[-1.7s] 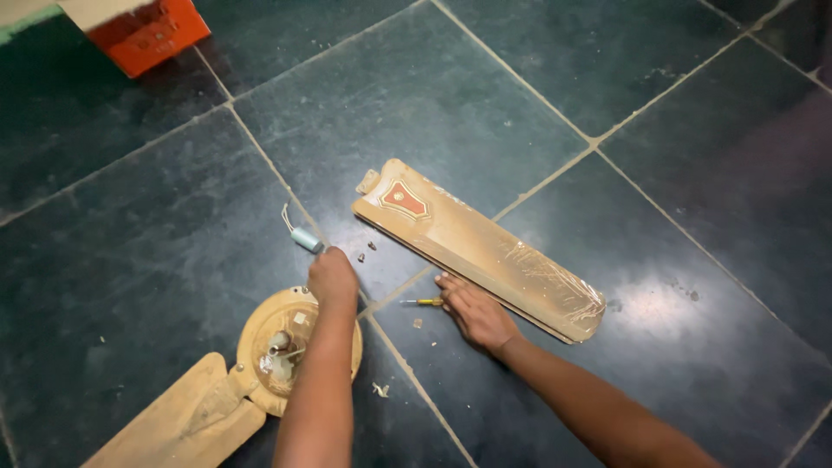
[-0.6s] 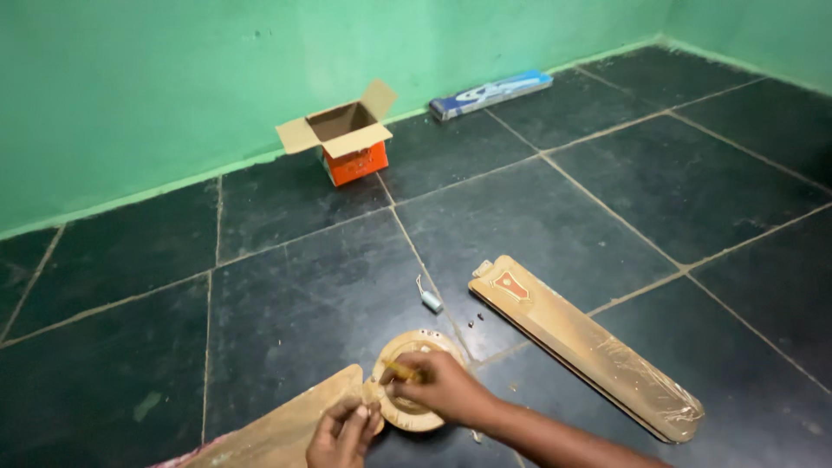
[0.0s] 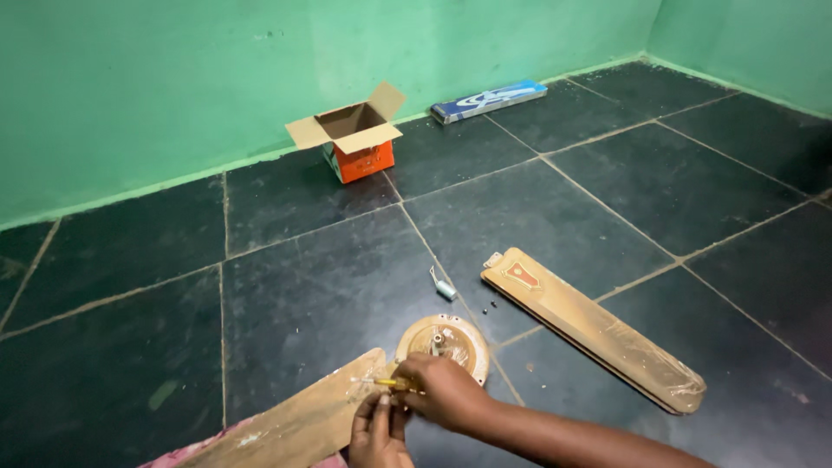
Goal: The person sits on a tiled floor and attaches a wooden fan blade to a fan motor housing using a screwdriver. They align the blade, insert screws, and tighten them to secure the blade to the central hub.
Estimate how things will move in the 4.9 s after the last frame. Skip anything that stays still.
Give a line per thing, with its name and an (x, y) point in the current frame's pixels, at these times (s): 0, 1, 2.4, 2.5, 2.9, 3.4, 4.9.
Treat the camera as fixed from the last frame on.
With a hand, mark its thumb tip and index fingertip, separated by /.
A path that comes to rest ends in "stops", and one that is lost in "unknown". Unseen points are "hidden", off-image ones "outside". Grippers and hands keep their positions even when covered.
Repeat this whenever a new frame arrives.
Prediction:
yellow-handled screwdriver: (389, 382) (392, 373) (376, 367) (374, 369) (372, 375) (378, 369) (372, 381)
left hand: (383, 405)/(377, 397) (379, 400)/(376, 388) (372, 402)/(362, 386) (372, 403)/(360, 385) (372, 403)/(364, 389) (376, 402)/(374, 390) (372, 402)/(372, 389)
right hand: (402, 400)/(399, 383) (387, 406)/(394, 397) (372, 399)/(378, 387) (373, 398)/(380, 386) (379, 398)/(392, 388) (381, 394)/(380, 386) (388, 392)/(388, 378)

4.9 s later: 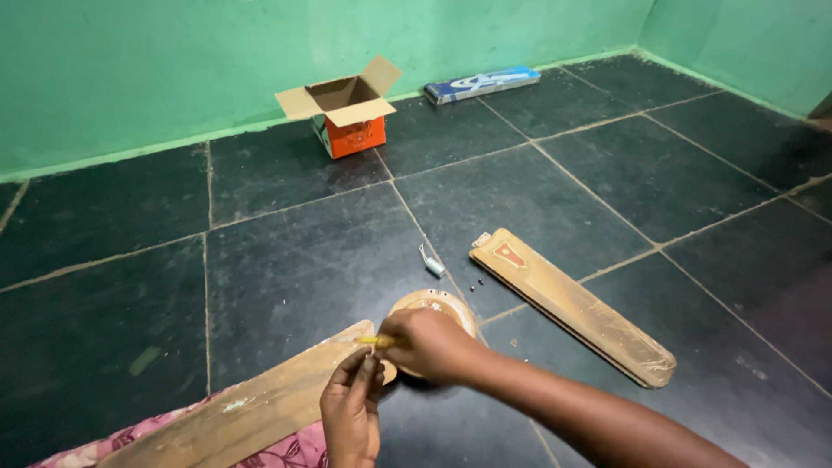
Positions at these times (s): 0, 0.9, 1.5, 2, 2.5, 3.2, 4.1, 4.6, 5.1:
yellow-handled screwdriver: (369, 341) (443, 338) (429, 311) (423, 316) hidden hidden hidden hidden hidden
plain tan fan blade: (254, 408) (267, 399) (265, 403) (258, 395) (264, 389) (280, 421) (272, 413) (264, 387) (265, 387)
left hand: (367, 363)/(367, 351) (359, 371)/(358, 362) (329, 392)/(327, 383) (318, 387)/(317, 378) (345, 386)/(344, 380) (363, 404)/(362, 398) (362, 387)/(361, 385) (350, 385)/(350, 381) (357, 386)/(356, 384)
right hand: (386, 351)/(385, 338) (445, 346)/(437, 336) (426, 316)/(432, 305) (430, 318)/(427, 315) (434, 355)/(420, 339) (461, 346)/(426, 331) (463, 354)/(431, 335) stops

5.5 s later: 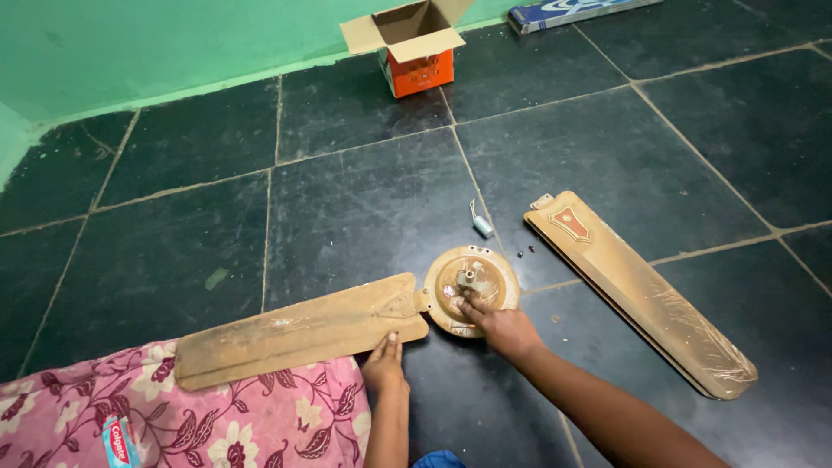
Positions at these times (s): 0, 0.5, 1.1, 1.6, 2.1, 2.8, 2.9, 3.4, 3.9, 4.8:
left hand: (392, 335)/(392, 333) (395, 334)/(394, 332) (365, 340)/(366, 335) (386, 306)/(386, 302) (422, 306)/(420, 300) (426, 302)/(425, 297) (426, 302)/(426, 297) (430, 306)/(423, 291) (431, 302)/(426, 300) (433, 303)/(421, 300)

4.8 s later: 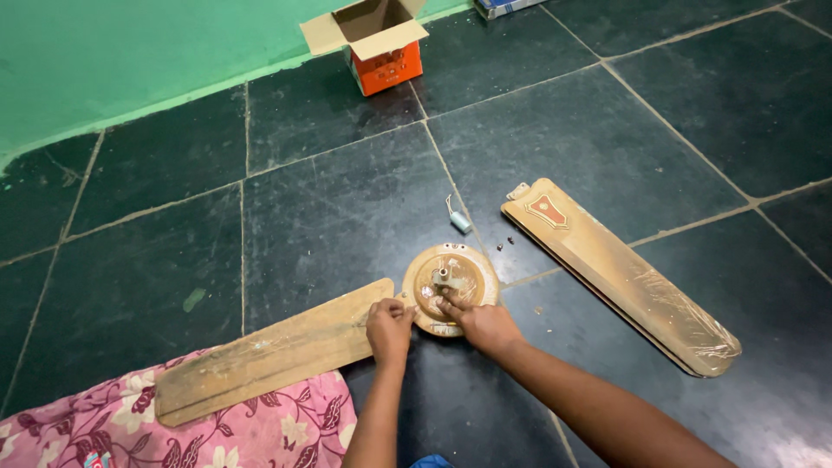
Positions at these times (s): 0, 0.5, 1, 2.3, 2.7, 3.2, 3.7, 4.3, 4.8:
yellow-handled screwdriver: hidden hidden hidden (454, 307) (431, 300) (404, 303) (404, 305) hidden hidden
plain tan fan blade: (281, 354) (281, 353) (280, 351) (267, 360) (263, 358) (264, 361) (266, 362) (268, 362) (260, 364)
left hand: (413, 310)/(401, 308) (409, 312)/(404, 301) (410, 310)/(405, 306) (399, 356)/(373, 318) (402, 352)/(384, 315) (407, 355)/(386, 319) (409, 357)/(387, 322) (411, 359)/(388, 323) (401, 348)/(378, 314)
right hand: (467, 319)/(440, 300) (469, 320)/(440, 299) (468, 319)/(439, 300) (457, 320)/(460, 308) (441, 307)/(434, 293) (414, 305)/(410, 294) (409, 309)/(409, 298) (387, 304)/(398, 292) (387, 296)/(403, 289)

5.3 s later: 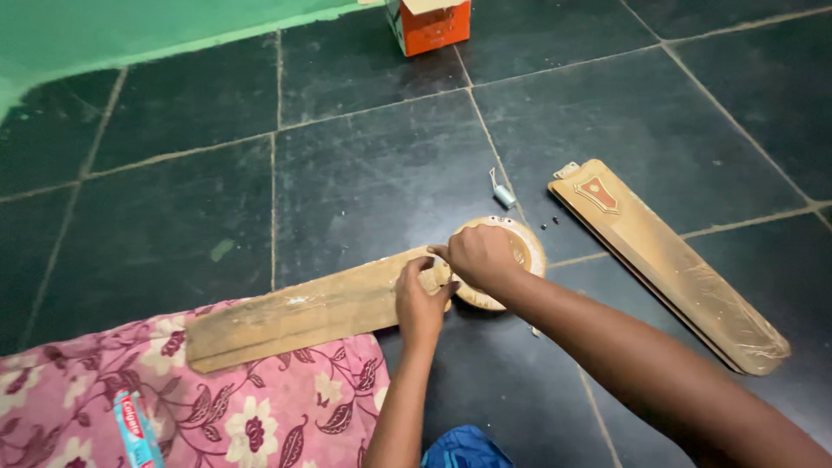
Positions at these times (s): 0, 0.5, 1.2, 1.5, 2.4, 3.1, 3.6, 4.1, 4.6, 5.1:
left hand: (453, 283)/(430, 264) (453, 267)/(441, 259) (455, 270)/(439, 258) (445, 268)/(437, 256) (445, 265)/(440, 251) (445, 267)/(441, 253) (443, 272)/(438, 262) (441, 290)/(420, 265) (446, 339)/(421, 299) (443, 348)/(410, 309)
right hand: (432, 253)/(469, 261) (442, 258)/(468, 264) (442, 261)/(455, 253) (444, 258)/(450, 250) (449, 255)/(452, 250) (449, 261)/(451, 254) (437, 264)/(454, 254) (443, 263)/(450, 253) (444, 260)/(449, 252) (445, 257)/(458, 250)

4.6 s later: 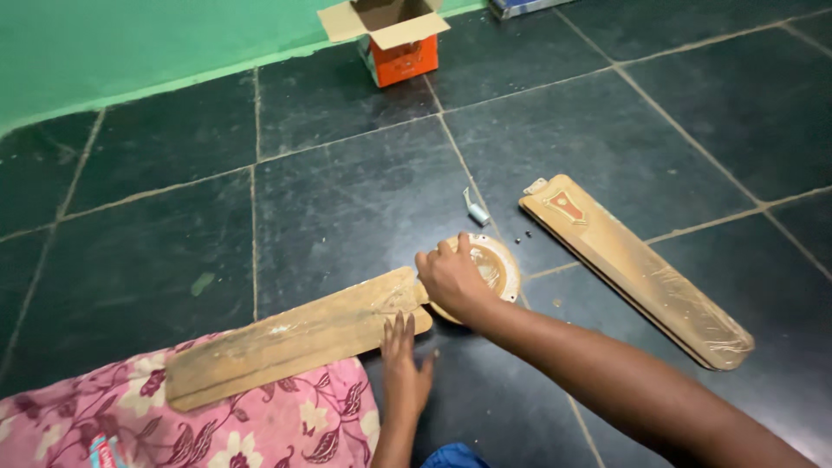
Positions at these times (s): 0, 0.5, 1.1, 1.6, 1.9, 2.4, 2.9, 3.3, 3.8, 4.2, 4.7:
yellow-handled screwdriver: hidden hidden hidden (430, 280) (419, 294) (381, 303) (350, 321) (355, 312) (394, 305) (409, 321) (393, 333)
left hand: (434, 352)/(408, 314) (432, 362)/(398, 326) (436, 355)/(397, 321) (412, 323)/(382, 294) (420, 317)/(411, 292) (379, 315)/(339, 305) (348, 311)/(377, 294) (359, 314)/(394, 296) (376, 306)/(391, 282) (382, 313)/(381, 302) (348, 318)/(371, 289)
right hand: (427, 274)/(432, 267) (428, 272)/(440, 264) (423, 275)/(427, 268) (434, 271)/(451, 268) (421, 297)/(437, 292) (424, 322)/(408, 294) (379, 374)/(360, 346) (395, 390)/(383, 380) (436, 363)/(424, 361) (441, 348)/(428, 331) (410, 333)/(415, 364)

